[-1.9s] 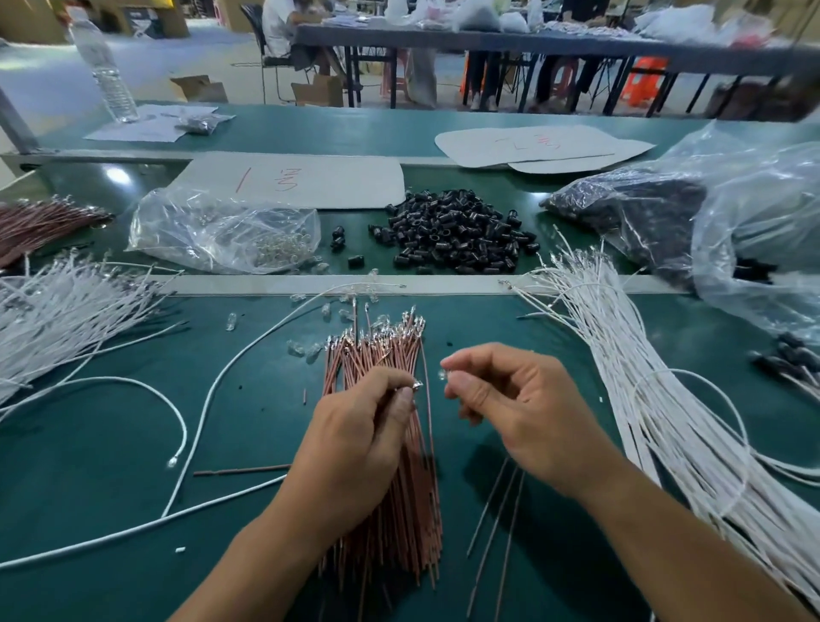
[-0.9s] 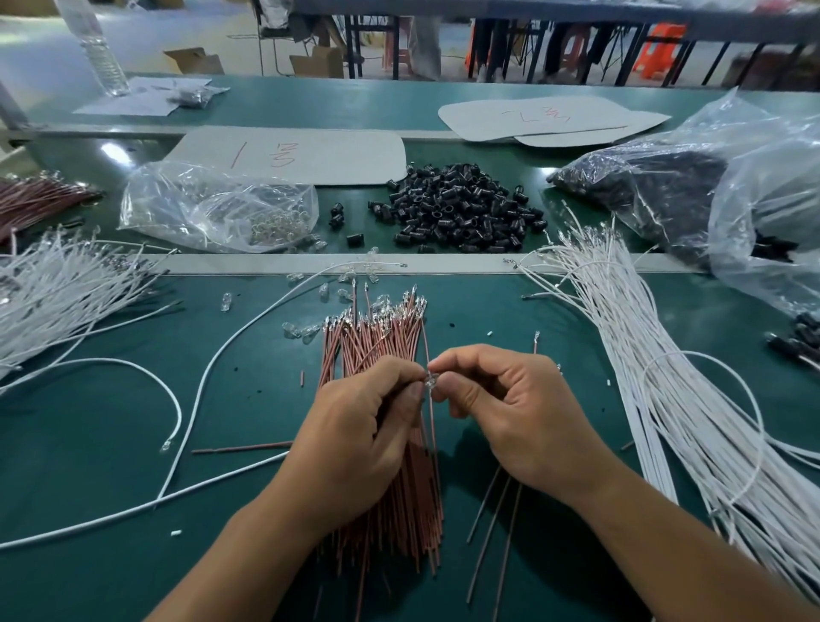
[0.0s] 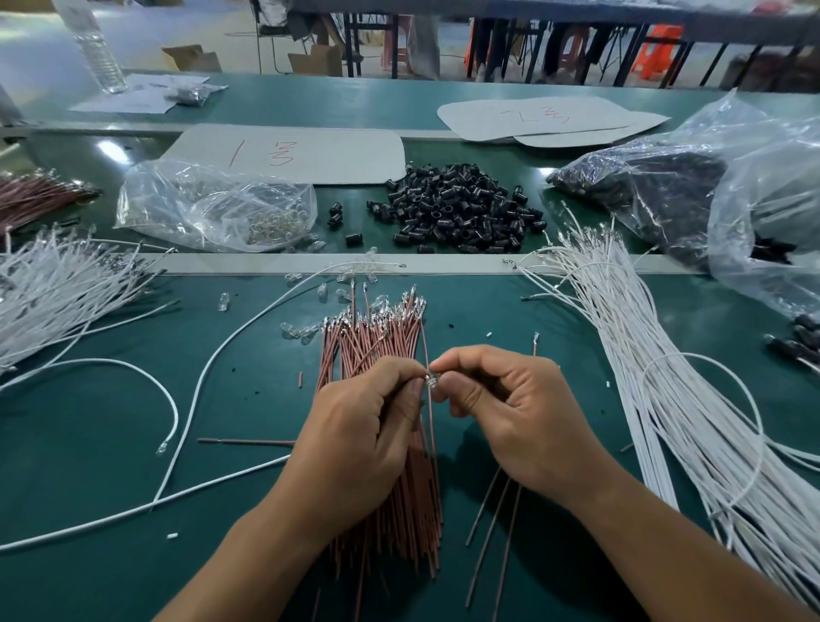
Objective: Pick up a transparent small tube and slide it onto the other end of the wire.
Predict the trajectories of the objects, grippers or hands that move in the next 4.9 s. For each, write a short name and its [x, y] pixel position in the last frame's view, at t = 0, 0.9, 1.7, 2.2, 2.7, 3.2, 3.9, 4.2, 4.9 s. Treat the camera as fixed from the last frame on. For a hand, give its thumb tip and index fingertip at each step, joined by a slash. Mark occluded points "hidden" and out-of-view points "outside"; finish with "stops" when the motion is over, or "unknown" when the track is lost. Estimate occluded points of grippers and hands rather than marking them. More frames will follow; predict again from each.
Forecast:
small transparent tube: [433, 380] [433, 354] [411, 335] [421, 339] [415, 339] [422, 345] [429, 355] [428, 352] [446, 384]
black rubber sleeve: hidden hidden [403, 421] [414, 427] [419, 425] [420, 430] [417, 442] [421, 444] [388, 455]
white and brown wire pair: [263, 466] [269, 475] [382, 459] [384, 475] [378, 500] [376, 502] [368, 508] [373, 508] [336, 507]
left hand: [422, 382]/[433, 386] [420, 363]/[431, 374] [412, 350]/[417, 355] [415, 362]/[427, 361] [412, 361]/[422, 360] [416, 364]/[424, 365] [423, 370]/[428, 376] [424, 369]/[428, 371] [435, 393]/[434, 407]
right hand: [439, 380]/[427, 368] [433, 363]/[430, 341] [422, 385]/[416, 381] [435, 360]/[432, 345] [424, 374]/[430, 356] [423, 373]/[425, 364] [424, 389]/[426, 376] [426, 388]/[426, 374] [427, 414]/[418, 364]

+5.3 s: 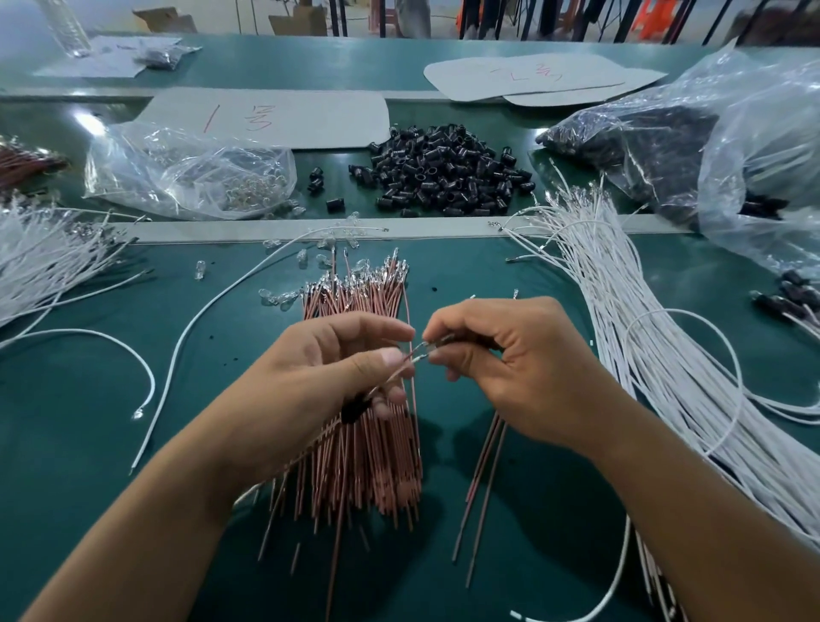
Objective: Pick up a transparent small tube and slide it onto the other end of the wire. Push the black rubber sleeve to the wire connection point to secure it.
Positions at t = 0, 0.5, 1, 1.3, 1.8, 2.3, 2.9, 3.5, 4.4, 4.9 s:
small transparent tube: [438, 342] [483, 296] [463, 315] [439, 339] [435, 347] [424, 333] [424, 341] [424, 321] hidden hidden
black rubber sleeve: [355, 409] [376, 359] [392, 343] [403, 349] [403, 353] [402, 334] [404, 347] [407, 331] [650, 301] [817, 281]
white and brown wire pair: [314, 446] [357, 371] [413, 331] [366, 364] [350, 368] [344, 358] [350, 366] [352, 364] [559, 189] outside
left hand: [402, 367]/[415, 343] [361, 393]/[368, 380] [385, 355]/[399, 350] [391, 343]/[397, 365] [396, 354]/[406, 366] [386, 342]/[408, 343] [396, 353]/[424, 337] [401, 347]/[419, 314] [374, 330]/[373, 309] [389, 343]/[388, 329]
right hand: [434, 348]/[428, 344] [468, 310]/[463, 299] [448, 330]/[442, 319] [429, 344]/[425, 340] [423, 350]/[418, 346] [422, 340]/[398, 309] [421, 351]/[400, 320] [427, 335]/[407, 305] [808, 106]/[776, 105] unknown

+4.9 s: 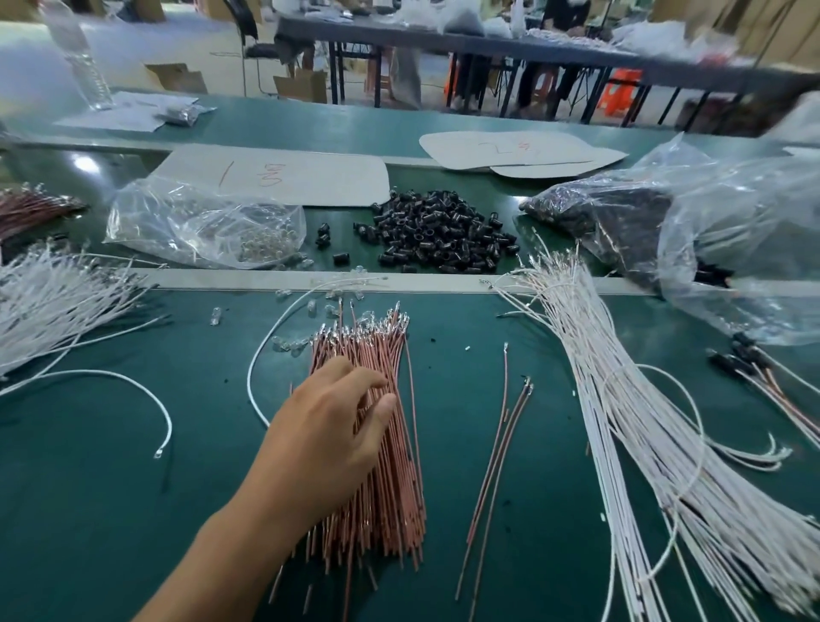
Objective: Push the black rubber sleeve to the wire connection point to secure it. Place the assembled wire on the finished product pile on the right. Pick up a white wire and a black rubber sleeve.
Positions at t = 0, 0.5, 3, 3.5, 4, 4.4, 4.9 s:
white wire: hidden hidden [387, 395] [525, 424] [598, 439] [572, 412] [579, 401]
left hand: [396, 391]/[393, 378] [402, 393]/[399, 389] [341, 336]/[365, 364] unknown

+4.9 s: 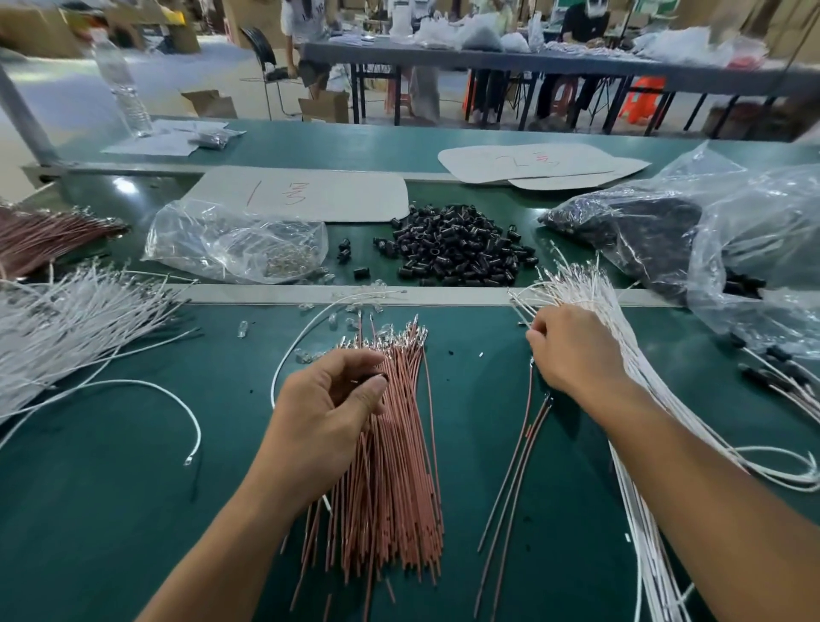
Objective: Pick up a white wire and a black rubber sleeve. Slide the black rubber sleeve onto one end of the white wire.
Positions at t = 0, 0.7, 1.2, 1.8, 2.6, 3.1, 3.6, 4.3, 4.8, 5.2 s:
white wire: [602, 417] [634, 514] [665, 532] [657, 529] [618, 490] [619, 487] [609, 477] [602, 474] [604, 474] [601, 456]
black rubber sleeve: [359, 380] [404, 386] [408, 388] [411, 396] [417, 397] [423, 405] [423, 412] [420, 413] [400, 400] [386, 413]
left hand: [379, 386]/[387, 363] [408, 402]/[409, 381] [410, 397]/[414, 383] [417, 409]/[420, 389] [418, 410]/[411, 377] [427, 417]/[422, 385] [425, 423]/[419, 404] [425, 421]/[423, 402] [421, 402]/[422, 396] [422, 410]/[418, 418]
right hand: [535, 327]/[536, 337] [460, 383]/[456, 395] [459, 385]/[454, 394] [446, 398]/[436, 403] [444, 404]/[435, 396] [445, 404]/[439, 416] [439, 411]/[434, 419] [437, 409]/[435, 426] [449, 393]/[449, 407] [442, 410]/[437, 412]

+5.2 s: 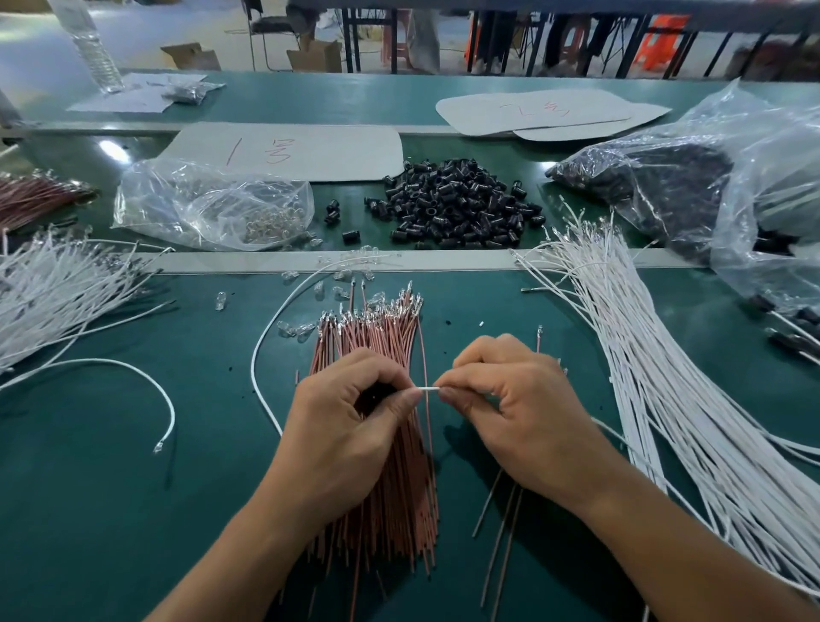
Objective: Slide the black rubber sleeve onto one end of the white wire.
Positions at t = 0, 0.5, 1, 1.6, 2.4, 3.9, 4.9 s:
white wire: [612, 432] [611, 425] [646, 470] [681, 512] [682, 513] [723, 537] [243, 463]
black rubber sleeve: [377, 395] [368, 384] [391, 360] [403, 371] [417, 385] [431, 378] [383, 363]
left hand: [417, 391]/[412, 400] [407, 372]/[399, 388] [386, 375]/[397, 348] [400, 385]/[411, 361] [414, 393]/[426, 375] [404, 381]/[414, 382] [399, 372]/[407, 348]
right hand: [439, 389]/[433, 392] [447, 369]/[465, 392] [459, 359]/[438, 325] [453, 374]/[449, 383] [440, 384]/[431, 385] [433, 375]/[420, 356] [460, 368]/[461, 345]

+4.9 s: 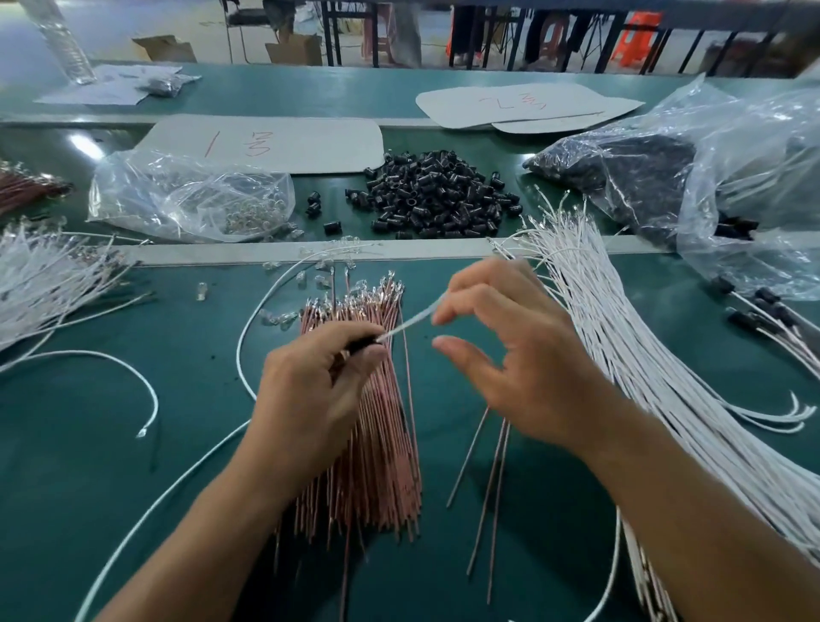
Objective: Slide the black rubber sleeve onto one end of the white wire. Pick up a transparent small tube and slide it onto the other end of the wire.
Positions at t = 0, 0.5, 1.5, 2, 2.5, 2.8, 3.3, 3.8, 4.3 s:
white wire: [224, 442] [218, 427] [259, 403] [260, 402] [261, 390] [248, 446] [227, 475] [323, 383] [221, 435]
black rubber sleeve: [363, 344] [363, 351] [396, 364] [394, 366] [398, 369] [405, 385] [407, 384] [463, 334] [368, 363]
brown wire: [482, 423] [493, 359] [511, 345] [498, 366] [486, 363] [476, 382] [469, 382] [393, 333] [308, 387]
left hand: [378, 352]/[386, 329] [374, 360]/[381, 342] [392, 365]/[409, 342] [396, 376]/[407, 354] [400, 380]/[402, 361] [401, 394]/[411, 340] [411, 394]/[401, 355] [301, 345]/[304, 342] [375, 367]/[386, 355]
right hand: [435, 345]/[436, 323] [456, 373]/[452, 381] [435, 352]/[432, 358] [426, 356]/[429, 363] [427, 364]/[433, 379] [425, 385]/[426, 394] [406, 391]/[404, 369] [457, 335]/[455, 331] [436, 382]/[429, 341]

